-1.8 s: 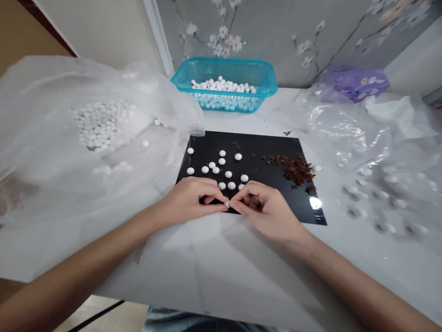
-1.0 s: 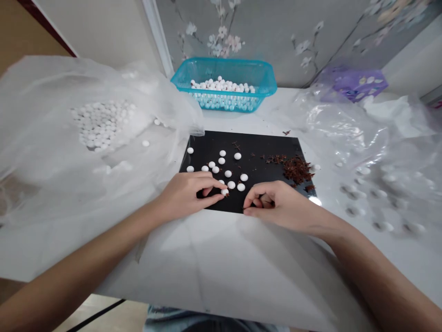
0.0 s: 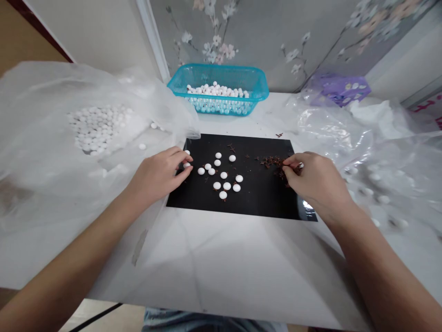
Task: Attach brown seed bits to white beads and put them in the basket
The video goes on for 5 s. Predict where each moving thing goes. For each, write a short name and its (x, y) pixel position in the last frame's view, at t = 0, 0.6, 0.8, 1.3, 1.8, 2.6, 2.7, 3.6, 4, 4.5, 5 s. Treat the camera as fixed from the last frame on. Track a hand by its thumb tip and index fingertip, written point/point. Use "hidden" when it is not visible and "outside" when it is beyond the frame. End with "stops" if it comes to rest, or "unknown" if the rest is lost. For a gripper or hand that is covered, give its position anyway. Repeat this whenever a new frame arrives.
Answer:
white bead: (186, 165) (229, 206) (227, 203) (226, 202) (227, 203) (226, 200) (226, 200) (228, 203) (225, 205) hidden hidden
brown seed bit: hidden hidden (259, 169) (244, 181) (235, 186) (232, 193) (232, 193) (228, 200) hidden hidden hidden
left hand: (189, 166)/(189, 164) (227, 209)/(232, 203) (224, 204)/(230, 199) (224, 204)/(230, 196) (224, 204)/(228, 203) (225, 202)/(228, 195) (225, 202)/(228, 195) (228, 208)/(229, 186) stops
right hand: (290, 170)/(285, 168) (275, 162)/(273, 163) (262, 172)/(261, 172) (252, 185)/(247, 185) (245, 189)/(237, 192) (239, 195)/(231, 196) (239, 195)/(231, 195) (235, 201)/(232, 204) (235, 208)/(232, 211) (233, 215)/(227, 214) (233, 212)/(229, 214)

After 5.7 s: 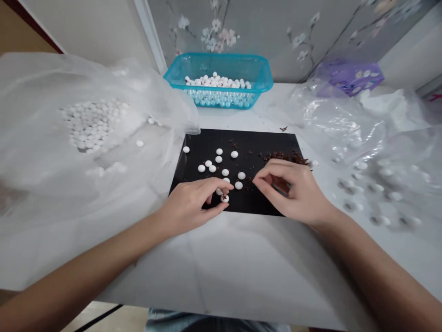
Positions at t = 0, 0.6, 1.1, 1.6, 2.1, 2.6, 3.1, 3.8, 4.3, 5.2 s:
white bead: (225, 198) (231, 189) stops
white bead: (201, 168) (202, 167) (232, 206) (230, 207) (231, 208) (231, 208) (230, 209) (225, 190) (209, 167) (199, 166)
left hand: (223, 202)/(229, 190) (200, 168)/(200, 159) (228, 208)/(229, 203) (229, 212)/(228, 207) (230, 211)/(228, 208) (231, 211)/(228, 209) (230, 210)/(225, 210) (221, 193)/(226, 188) (205, 174)/(208, 168) (184, 152)/(186, 149)
right hand: (258, 182)/(257, 187) (260, 184)/(260, 189) (246, 195)/(251, 203) (238, 207)/(243, 214) (236, 205)/(239, 213) (234, 207)/(241, 212) (234, 209)/(237, 214) (284, 166)/(284, 164) (279, 163)/(271, 168) (273, 162)/(268, 162)

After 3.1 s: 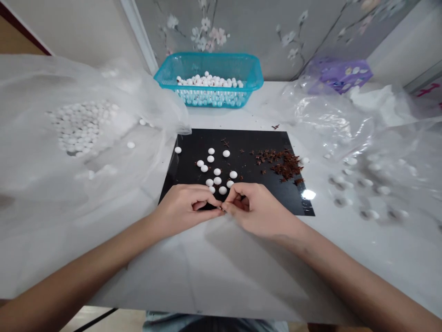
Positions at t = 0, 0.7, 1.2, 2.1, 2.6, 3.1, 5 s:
white bead: (222, 209) (217, 190) (201, 167) (191, 167) stops
white bead: (178, 149) (178, 149) (178, 149) (176, 150) (221, 199) (218, 195) (217, 198)
left hand: (222, 211)/(217, 210) (213, 193)/(218, 188) (196, 174)/(199, 168) (175, 153)/(177, 150) (220, 202)/(221, 193) (218, 198)/(216, 190) (216, 198)/(216, 195)
right hand: (225, 209)/(229, 213) (275, 165)/(276, 163) (270, 161)/(263, 166) (264, 161)/(260, 161) (237, 180)/(237, 184) (227, 196)/(223, 200) unknown

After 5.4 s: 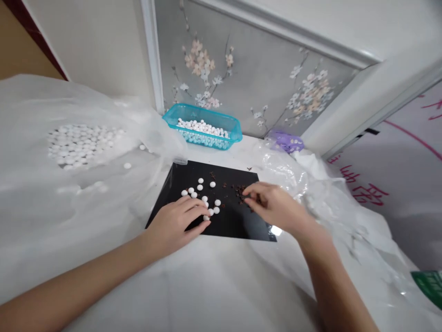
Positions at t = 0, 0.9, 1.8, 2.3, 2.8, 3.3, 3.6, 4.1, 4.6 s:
white bead: (207, 218) (217, 224) stops
white bead: (201, 181) (201, 181) (216, 209) (216, 210) (216, 210) (197, 197) hidden hidden hidden
left hand: (206, 217)/(209, 217) (200, 190)/(200, 190) (217, 212)/(218, 209) (217, 212)/(217, 210) (216, 211)/(215, 209) (198, 195)/(198, 194) (183, 173)/(182, 165) (190, 154)/(187, 150) (192, 153)/(186, 150)

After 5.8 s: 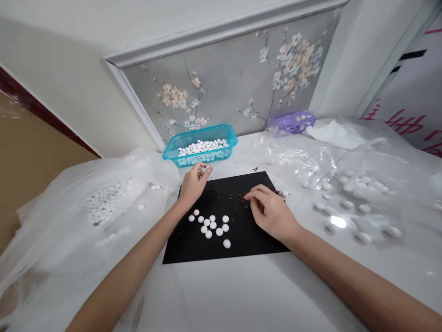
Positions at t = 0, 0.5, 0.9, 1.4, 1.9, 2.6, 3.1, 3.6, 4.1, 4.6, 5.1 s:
white bead: (203, 171) (228, 212) (230, 212) (230, 216) (231, 217) (234, 217) (240, 224) stops
white bead: hidden hidden hidden hidden hidden hidden hidden hidden (219, 208) (223, 211) (233, 219)
brown seed bit: (243, 199) (238, 205) (237, 213) (236, 214) (236, 216) (239, 219) hidden hidden hidden hidden hidden
brown seed bit: hidden hidden hidden hidden hidden hidden hidden hidden (246, 199) (239, 204) (234, 212)
left hand: (210, 170)/(208, 171) (228, 220)/(224, 211) (229, 218)/(228, 212) (230, 221)/(229, 217) (231, 223)/(229, 219) (234, 224)/(233, 217) (241, 232)/(240, 221) (218, 216)/(221, 231) (222, 210)/(221, 207) (228, 216)/(223, 209) (236, 223)/(231, 218)
right hand: (253, 199)/(245, 201) (241, 206)/(238, 206) (238, 211)/(237, 205) (235, 212)/(242, 211) (235, 214)/(244, 213) (255, 202)/(254, 197) (262, 201)/(258, 200) (260, 201)/(256, 201) (254, 201)/(248, 201) (241, 205)/(241, 202) (237, 212)/(236, 211)

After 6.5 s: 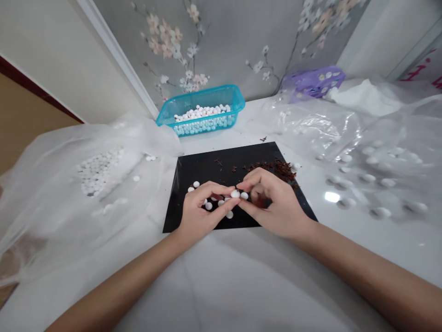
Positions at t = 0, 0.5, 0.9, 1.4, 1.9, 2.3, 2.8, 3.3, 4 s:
right hand: (240, 198)/(241, 192) (242, 197)/(244, 197) (242, 199)/(240, 196) (242, 199)/(242, 200) (243, 199)/(242, 202) (241, 199)/(243, 201) (242, 196)/(238, 196) (243, 197)/(237, 203) (240, 199)/(240, 200)

